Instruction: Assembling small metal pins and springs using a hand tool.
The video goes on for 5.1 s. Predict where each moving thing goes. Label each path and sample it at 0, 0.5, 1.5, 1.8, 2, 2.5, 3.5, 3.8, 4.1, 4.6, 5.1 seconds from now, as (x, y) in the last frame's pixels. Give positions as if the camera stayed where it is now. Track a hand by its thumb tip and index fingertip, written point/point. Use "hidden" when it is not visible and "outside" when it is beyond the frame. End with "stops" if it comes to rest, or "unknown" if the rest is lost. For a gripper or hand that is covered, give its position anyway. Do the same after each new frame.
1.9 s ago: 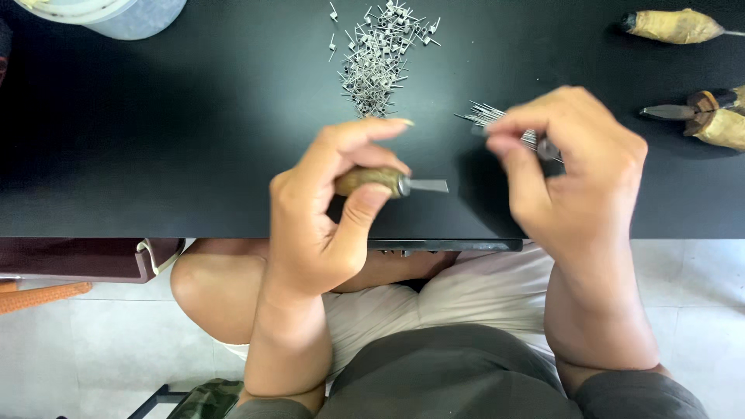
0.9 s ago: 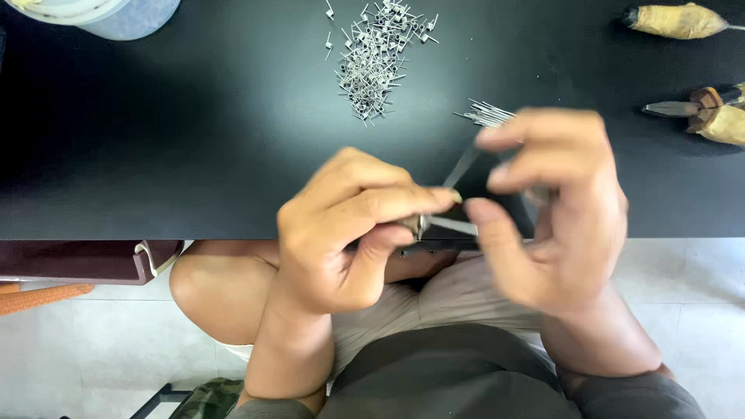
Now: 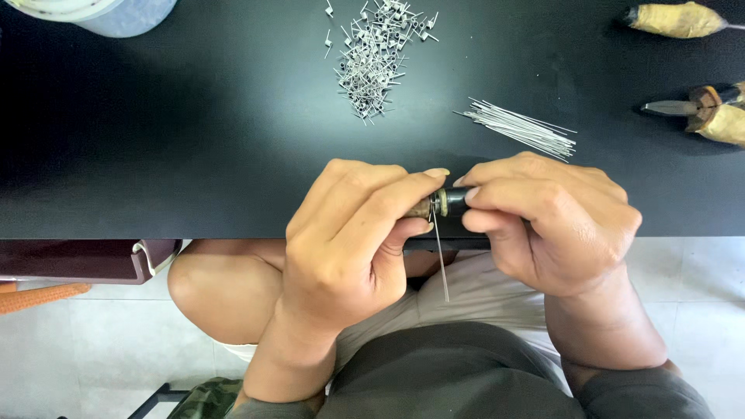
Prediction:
wooden-handled mandrel tool: (418, 208) (410, 203) (401, 200) (411, 194) (399, 197) (403, 179) (403, 204) (415, 238) (410, 242) (414, 216) (400, 204)
black cylindrical winding tool: (460, 201) (467, 194) (462, 190) (456, 190) (462, 187) (460, 169) (550, 176) (546, 178) (542, 179) (533, 183) (474, 196)
thin metal spring wire: (441, 256) (433, 230) (430, 210) (428, 177) (432, 201) (429, 173) hidden hidden hidden hidden hidden
thin metal spring wire: hidden hidden hidden hidden hidden hidden (469, 160) (443, 247) (436, 253) (451, 148) (422, 160)
left hand: (418, 214)/(438, 177) (404, 195)/(450, 175) (390, 180)/(446, 169) (392, 195)/(400, 192) (390, 187)/(447, 166) (401, 187)/(395, 176) (401, 198)/(429, 152) (414, 240)/(451, 182) (409, 246)/(447, 187) (398, 203)/(442, 188) (394, 197)/(422, 182)
right hand: (474, 211)/(474, 196) (491, 199)/(466, 189) (498, 177)/(474, 218) (478, 203)/(462, 181) (495, 174)/(482, 216) (458, 170)/(440, 146) (494, 152)/(487, 164) (477, 195)/(450, 237) (465, 220)/(441, 245) (503, 195)/(500, 164) (481, 184)/(472, 203)

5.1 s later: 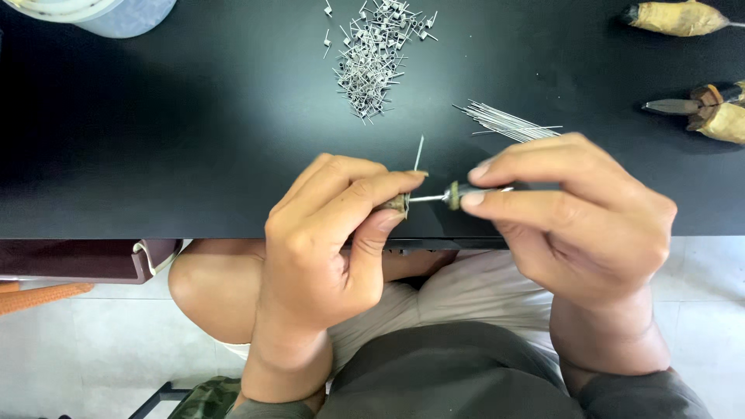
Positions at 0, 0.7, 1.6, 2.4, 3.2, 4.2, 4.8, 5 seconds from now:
wooden-handled mandrel tool: (396, 204) (420, 211) (414, 208) (394, 197) (370, 153) (414, 230) (409, 242) (411, 242)
black cylindrical winding tool: (470, 196) (465, 202) (458, 194) (461, 192) (540, 133) hidden hidden hidden
thin metal spring wire: (418, 159) (425, 177) (430, 230) hidden (387, 135) hidden hidden hidden
thin metal spring wire: hidden hidden hidden hidden hidden (443, 246) (433, 258) (434, 258)
left hand: (389, 196)/(418, 181) (404, 198)/(431, 198) (378, 184)/(423, 182) (386, 178)/(445, 171) (378, 144)/(379, 139) (411, 233)/(451, 173) (410, 249)/(447, 185) (414, 248)/(447, 188)
right hand: (477, 183)/(468, 202) (490, 211)/(466, 197) (490, 170)/(470, 178) (495, 173)/(486, 223) (511, 138)/(516, 132) (452, 227)/(452, 238) (465, 210)/(443, 250) (459, 229)/(444, 249)

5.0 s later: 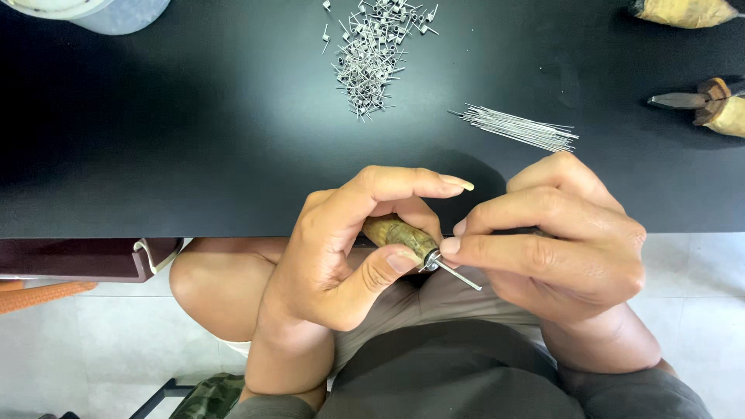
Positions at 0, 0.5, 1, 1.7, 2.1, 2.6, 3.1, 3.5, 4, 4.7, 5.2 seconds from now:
wooden-handled mandrel tool: (411, 241) (409, 209) (397, 187) (416, 208) (418, 206) (409, 202) (408, 202) (406, 205) (418, 198) (323, 142) (382, 192)
black cylindrical winding tool: hidden (540, 161) (476, 179) (460, 195) (463, 192) (462, 188) (465, 189) (464, 195) (464, 186) (514, 173) (547, 164)
thin metal spring wire: (435, 257) (436, 147) (409, 139) (444, 253) (428, 223) hidden hidden hidden (441, 184) hidden hidden
left hand: (414, 248)/(448, 186) (397, 205)/(436, 175) (392, 184)/(418, 162) (401, 199)/(418, 192) (385, 183)/(444, 174) (385, 181)/(440, 169) (379, 184)/(442, 169) (391, 196)/(446, 167) (395, 182)/(401, 224) (346, 124)/(328, 118) (374, 188)/(399, 140)
right hand: (460, 228)/(445, 248) (508, 177)/(510, 144) (479, 159)/(467, 175) (482, 171)/(475, 184) (429, 209)/(473, 166) (432, 222)/(471, 152) (463, 223)/(459, 152) (493, 159)/(491, 233) (486, 165)/(491, 226) (491, 128)/(507, 116) (497, 140)/(497, 162)

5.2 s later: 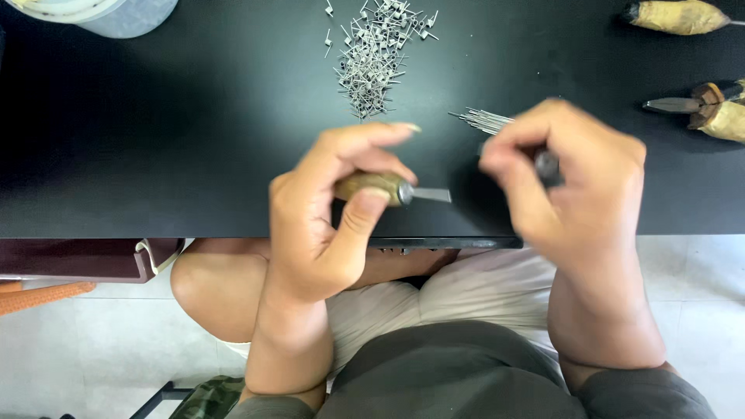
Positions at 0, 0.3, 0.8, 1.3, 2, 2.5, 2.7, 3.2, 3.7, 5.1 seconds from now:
wooden-handled mandrel tool: (385, 190) (415, 235) (412, 239) (400, 201) (405, 208) (420, 208) (431, 217) (428, 215) hidden (354, 142)
black cylindrical winding tool: (546, 164) (538, 163) (523, 161) (509, 158) (461, 205) (460, 199) (472, 204) (469, 200) (468, 199) (568, 125)
thin metal spring wire: (482, 151) (444, 247) (434, 252) (426, 133) (437, 172) (443, 252) hidden hidden hidden hidden
left hand: (378, 185)/(401, 139) (412, 241)/(452, 181) (419, 243)/(454, 184) (380, 185)/(422, 172) (408, 199)/(432, 187) (406, 213)/(418, 193) (404, 210)/(455, 184) (407, 198)/(449, 180) (397, 199)/(448, 178) (373, 135)/(355, 127)
right hand: (496, 141)/(497, 162) (450, 236)/(456, 237) (459, 232)/(448, 243) (507, 174)/(504, 142) (464, 210)/(474, 208) (483, 172)/(475, 190) (492, 218)/(479, 207) (498, 195)/(505, 219) (495, 185)/(502, 231) (522, 137)/(530, 96)

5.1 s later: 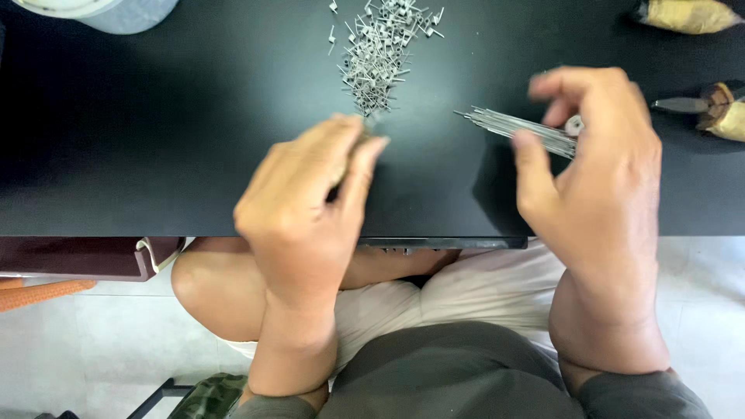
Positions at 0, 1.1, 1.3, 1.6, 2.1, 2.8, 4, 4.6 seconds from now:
wooden-handled mandrel tool: (357, 142) (397, 188) (391, 188) (403, 199) (412, 242) (421, 247) (426, 207) (416, 206)
black cylindrical winding tool: (575, 126) hidden hidden (551, 157) hidden hidden (467, 203) (472, 200)
thin metal spring wire: hidden hidden (473, 128) (475, 136) (439, 253) (452, 236) (432, 164) (433, 183)
left hand: (377, 135)/(359, 126) (391, 188)/(418, 149) (390, 188)/(414, 152) (399, 196)/(428, 161) (411, 245)/(446, 186) (415, 258)/(458, 223) (410, 200)/(421, 209) (405, 197)/(456, 177)
right hand: (528, 137)/(537, 95) (494, 129)/(506, 114) (502, 118)/(504, 134) (503, 135)/(490, 134) (471, 208)/(450, 246) (494, 199)/(482, 232) (490, 219)/(470, 194) (509, 182)/(504, 232)

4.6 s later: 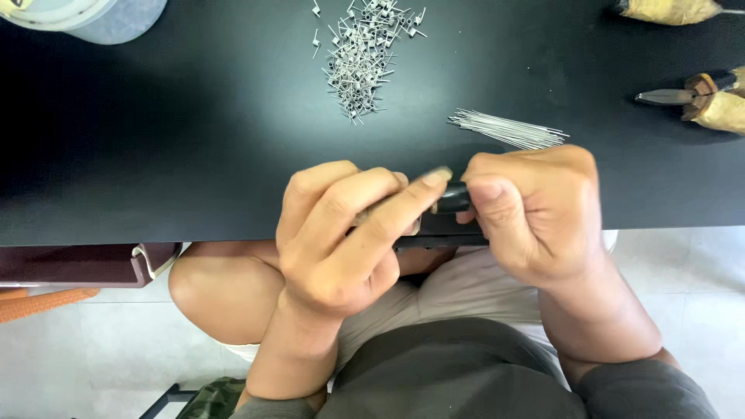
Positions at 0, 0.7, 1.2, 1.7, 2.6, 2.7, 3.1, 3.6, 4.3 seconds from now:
wooden-handled mandrel tool: (396, 205) (394, 198) (404, 196) (364, 162) (392, 219) (394, 229) (397, 237) (405, 236) (396, 214)
black cylindrical winding tool: (454, 197) (444, 187) (453, 185) (501, 132) hidden hidden hidden hidden (447, 210)
thin metal spring wire: (413, 182) (416, 202) (421, 196) (391, 146) hidden hidden hidden hidden hidden
thin metal spring wire: hidden hidden hidden hidden (451, 219) (436, 239) (426, 249) (437, 227) (423, 177)
left hand: (384, 196)/(436, 174) (364, 173)/(426, 165) (373, 173)/(415, 180) (370, 158)/(364, 133) (385, 216)/(424, 168) (391, 231)/(433, 176) (396, 245)/(438, 183) (401, 252)/(438, 207) (399, 209)/(421, 195)
right hand: (486, 178)/(488, 228) (462, 174)/(463, 187) (443, 185)/(452, 168) (496, 147)/(483, 127) (461, 193)/(468, 212) (459, 213)/(452, 229) (451, 217)/(432, 240) (478, 207)/(452, 233) (470, 207)/(441, 225)

